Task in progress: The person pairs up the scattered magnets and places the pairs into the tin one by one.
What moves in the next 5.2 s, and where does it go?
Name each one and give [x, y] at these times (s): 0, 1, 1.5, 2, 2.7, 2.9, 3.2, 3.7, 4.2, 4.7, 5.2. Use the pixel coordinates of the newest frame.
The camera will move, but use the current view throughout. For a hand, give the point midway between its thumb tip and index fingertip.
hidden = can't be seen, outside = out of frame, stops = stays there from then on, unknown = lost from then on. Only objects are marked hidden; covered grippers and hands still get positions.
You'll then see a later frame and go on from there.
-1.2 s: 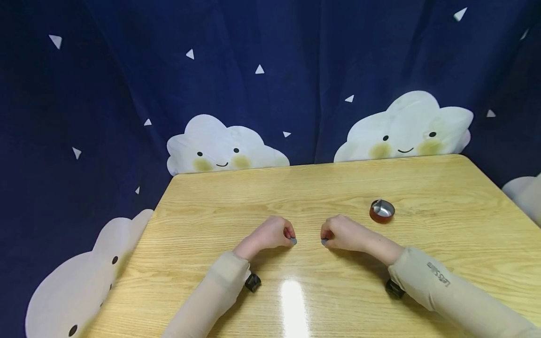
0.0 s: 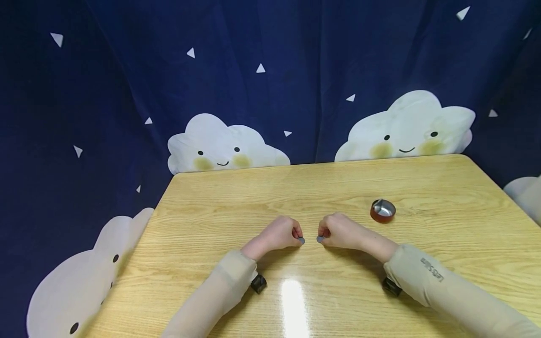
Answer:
small round gray magnet: [301, 240] [309, 240] [310, 238] [309, 238] [311, 237] [311, 238] [312, 238] [314, 239] stops
left hand: [304, 242] [311, 240] [315, 239] [317, 239] [319, 241] stops
right hand: [323, 239] [320, 239] [328, 236] [338, 222] [366, 203] [373, 202] [376, 203] [382, 205] [383, 207] stops

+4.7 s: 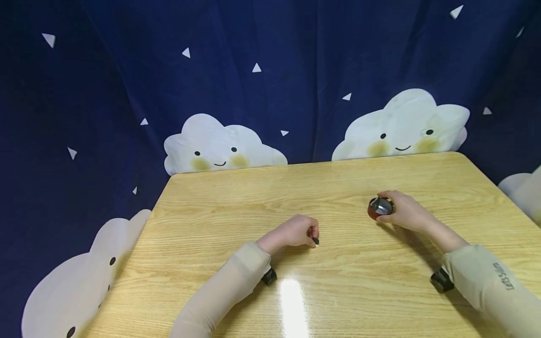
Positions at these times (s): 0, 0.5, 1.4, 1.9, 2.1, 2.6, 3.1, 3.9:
small round gray magnet: [314, 239] [315, 240] [330, 225] [341, 219] [346, 217] [356, 208] hidden hidden
small round gray magnet: [317, 241] [318, 242] [332, 227] [343, 220] [349, 218] [360, 210] [368, 203] hidden
left hand: [317, 242] [318, 242] [333, 227] [345, 221] [349, 219] [360, 210] [370, 205] [380, 203]

